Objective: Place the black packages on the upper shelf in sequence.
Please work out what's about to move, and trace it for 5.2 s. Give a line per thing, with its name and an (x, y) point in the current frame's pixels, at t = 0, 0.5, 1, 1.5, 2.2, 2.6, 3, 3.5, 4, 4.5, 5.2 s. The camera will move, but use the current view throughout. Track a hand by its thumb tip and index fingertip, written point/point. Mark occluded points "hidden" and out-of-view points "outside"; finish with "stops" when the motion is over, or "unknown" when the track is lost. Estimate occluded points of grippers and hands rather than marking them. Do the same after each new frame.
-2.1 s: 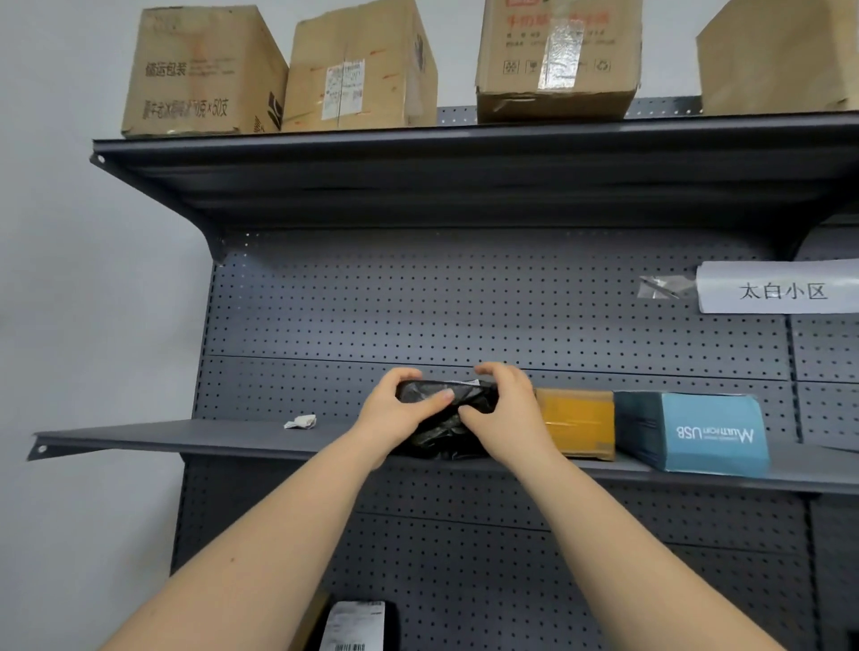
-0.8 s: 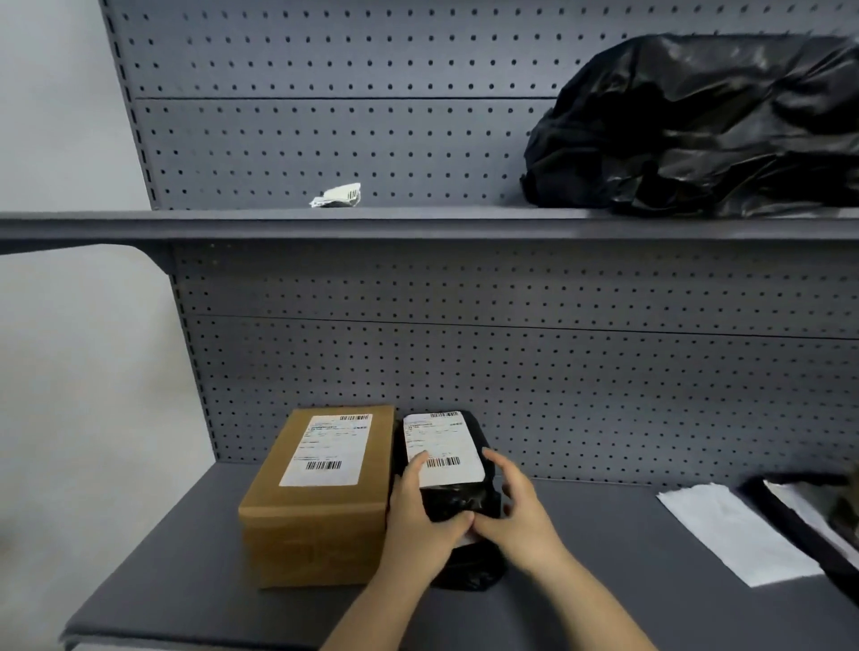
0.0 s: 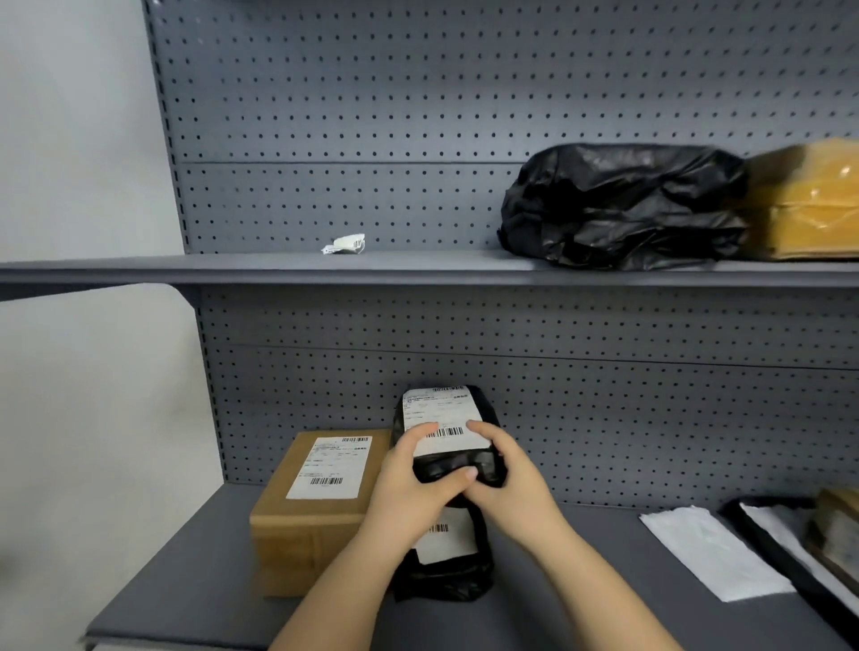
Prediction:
small black plastic package with label: (447, 435) (453, 434) (466, 314) (446, 112) (442, 205) stops
flat black plastic package with label: (446, 550) (446, 550) (446, 550) (446, 550) (446, 550) (446, 550) (446, 550) (446, 550) (447, 505) (452, 508) (462, 536)
left hand: (471, 468)/(442, 422) (471, 449)/(439, 391) (473, 268)/(384, 181) (434, 46)/(384, 4) (416, 238)/(367, 162) (430, 485)/(410, 422) (438, 574)/(421, 515) (437, 583)/(425, 528) (453, 582)/(435, 531) (457, 589)/(444, 536) (451, 601)/(456, 557)
right hand: (463, 481)/(464, 426) (469, 459)/(475, 398) (498, 295)/(543, 220) (461, 76)/(480, 8) (470, 311)/(521, 177) (463, 509)/(479, 430) (476, 575)/(487, 514) (479, 589)/(487, 533) (456, 596)/(463, 532) (455, 596)/(456, 539) (468, 612)/(462, 562)

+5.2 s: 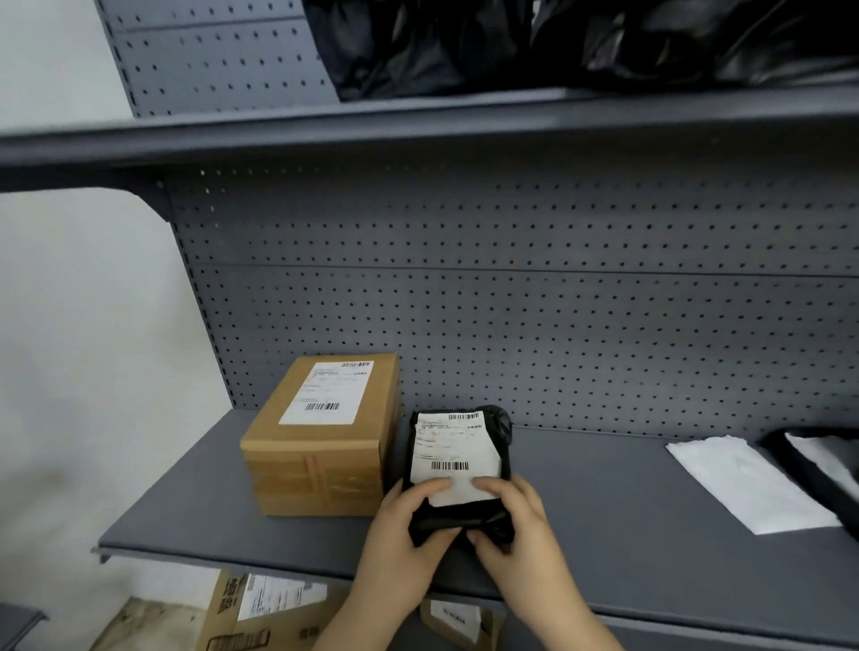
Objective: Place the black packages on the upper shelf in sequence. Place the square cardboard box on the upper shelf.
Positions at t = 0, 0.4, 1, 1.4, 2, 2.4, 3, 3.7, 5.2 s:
flat black plastic package with label: (456, 470) (444, 435) (376, 325) (400, 268) hidden hidden outside outside outside
square cardboard box with label: (325, 434) (325, 434) (325, 434) (325, 434) (325, 434) (325, 434) (325, 434) (325, 434) (293, 444)
left hand: (452, 529)/(458, 486) (438, 500)/(442, 452) (382, 366)/(370, 303) (391, 312)/(376, 227) unknown
right hand: (471, 539)/(465, 491) (463, 516)/(466, 453) (415, 398)/(431, 322) (444, 358)/(487, 240) unknown

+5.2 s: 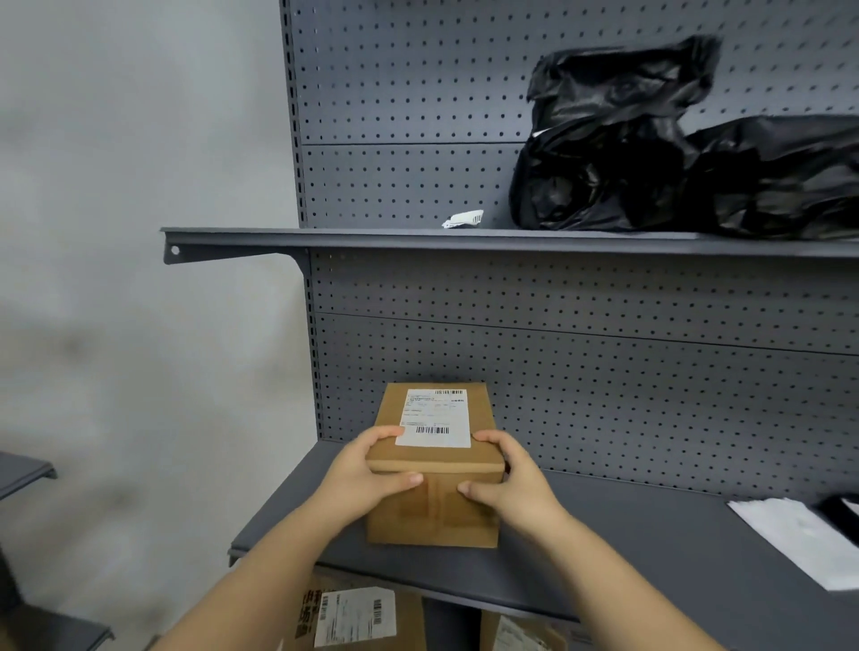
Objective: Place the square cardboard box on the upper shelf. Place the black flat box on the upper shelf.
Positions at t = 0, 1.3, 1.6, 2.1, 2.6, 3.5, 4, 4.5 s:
square cardboard box with label: (435, 464) hidden hidden outside (401, 135) (519, 129) hidden hidden
left hand: (423, 478)/(407, 429) outside outside outside (382, 98)/(347, 79) (831, 571)/outside outside outside
right hand: (459, 491)/(472, 441) (634, 13)/outside outside outside (445, 100)/(459, 63) outside unknown

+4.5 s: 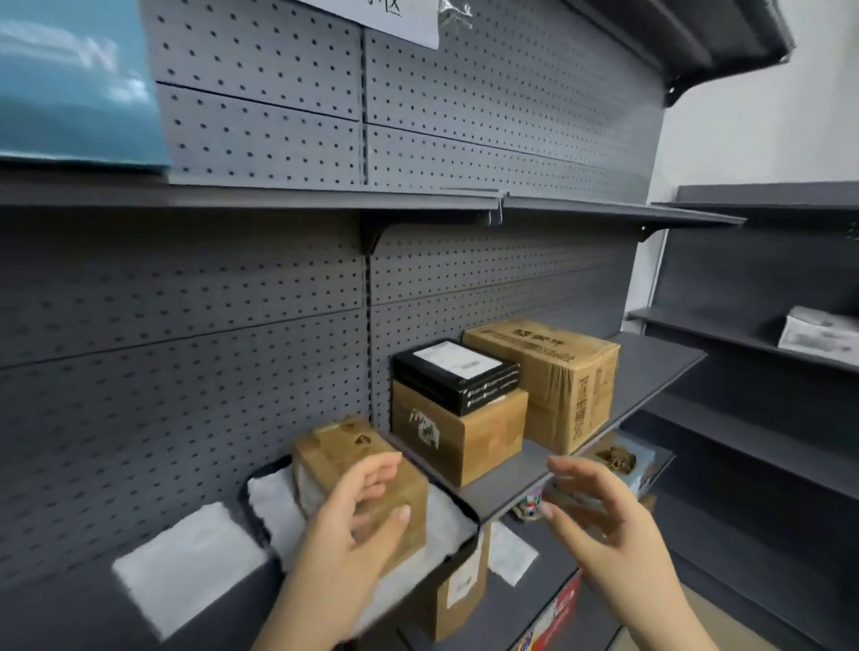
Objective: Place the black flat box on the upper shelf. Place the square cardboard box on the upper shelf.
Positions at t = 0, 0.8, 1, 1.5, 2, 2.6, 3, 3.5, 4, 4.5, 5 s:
flat black box: (455, 373) (469, 366) (463, 372) (464, 364) (508, 338) (633, 289) (697, 141) (403, 124) (388, 159) stops
square cardboard box with red symbols: (459, 430) (459, 430) (459, 430) (459, 430) (459, 430) (459, 430) (459, 430) (459, 430) (459, 430) (459, 430) (471, 411)
left hand: (408, 508)/(407, 460) (489, 386)/(463, 353) (487, 385)/(458, 354) (490, 383)/(472, 356) (553, 353)/(514, 323) (744, 301)/(701, 252) outside/(824, 30) (432, 96)/(401, 52) (423, 150)/(375, 79) (545, 398)/(510, 341) (519, 418)/(468, 390)
right hand: (538, 510)/(546, 467) (506, 388)/(507, 346) (497, 389)/(489, 350) (500, 383)/(495, 347) (553, 360)/(555, 314) (752, 300)/(725, 247) (845, 133)/(841, 77) (487, 121)/(481, 88) (456, 148)/(449, 109) (548, 408)/(546, 358) (512, 424)/(504, 381)

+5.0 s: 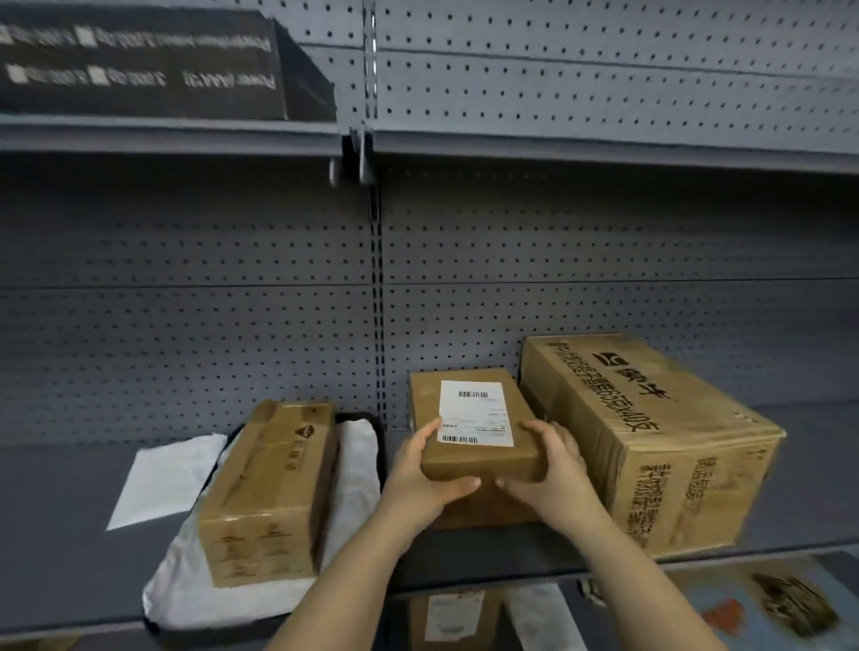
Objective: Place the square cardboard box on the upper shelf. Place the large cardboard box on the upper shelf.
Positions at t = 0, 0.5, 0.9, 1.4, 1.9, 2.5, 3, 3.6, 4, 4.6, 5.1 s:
square cardboard box with red symbols: (476, 443) (472, 443) (489, 442) (513, 422) (535, 325) outside (285, 42) (292, 44) (269, 38) stops
left hand: (485, 485)/(448, 418) (464, 469)/(443, 420) (472, 439)/(446, 377) (456, 426)/(429, 303) unknown
right hand: (496, 485)/(520, 421) (493, 475)/(507, 410) (510, 458)/(540, 388) (560, 496)/(654, 358) unknown

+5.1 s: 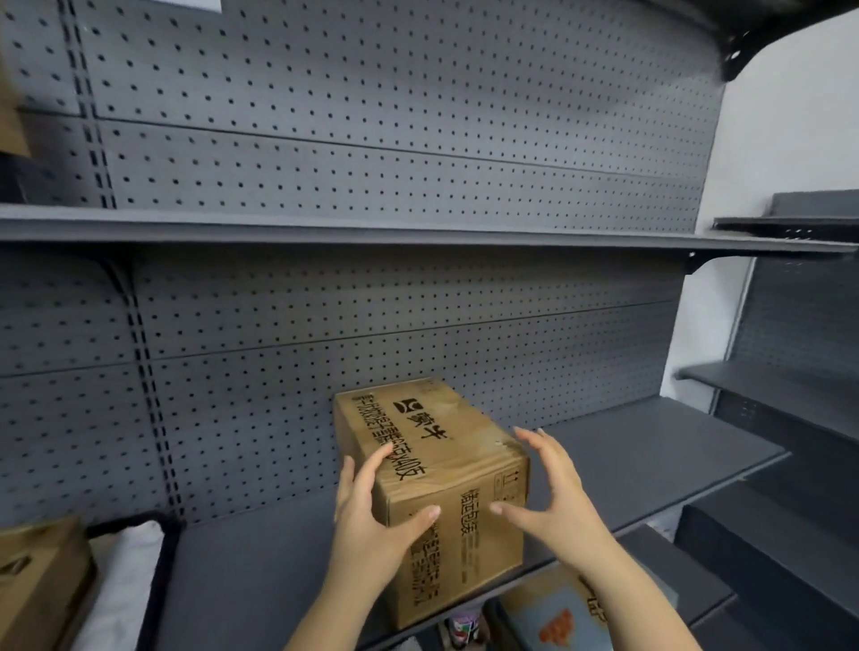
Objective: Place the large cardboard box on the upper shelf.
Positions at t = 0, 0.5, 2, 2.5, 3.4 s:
large printed cardboard box: (436, 490) (442, 488) hidden hidden (143, 71)
left hand: (447, 506)/(397, 435) (451, 499)/(410, 448) unknown
right hand: (485, 506)/(509, 428) (478, 507)/(498, 443) unknown

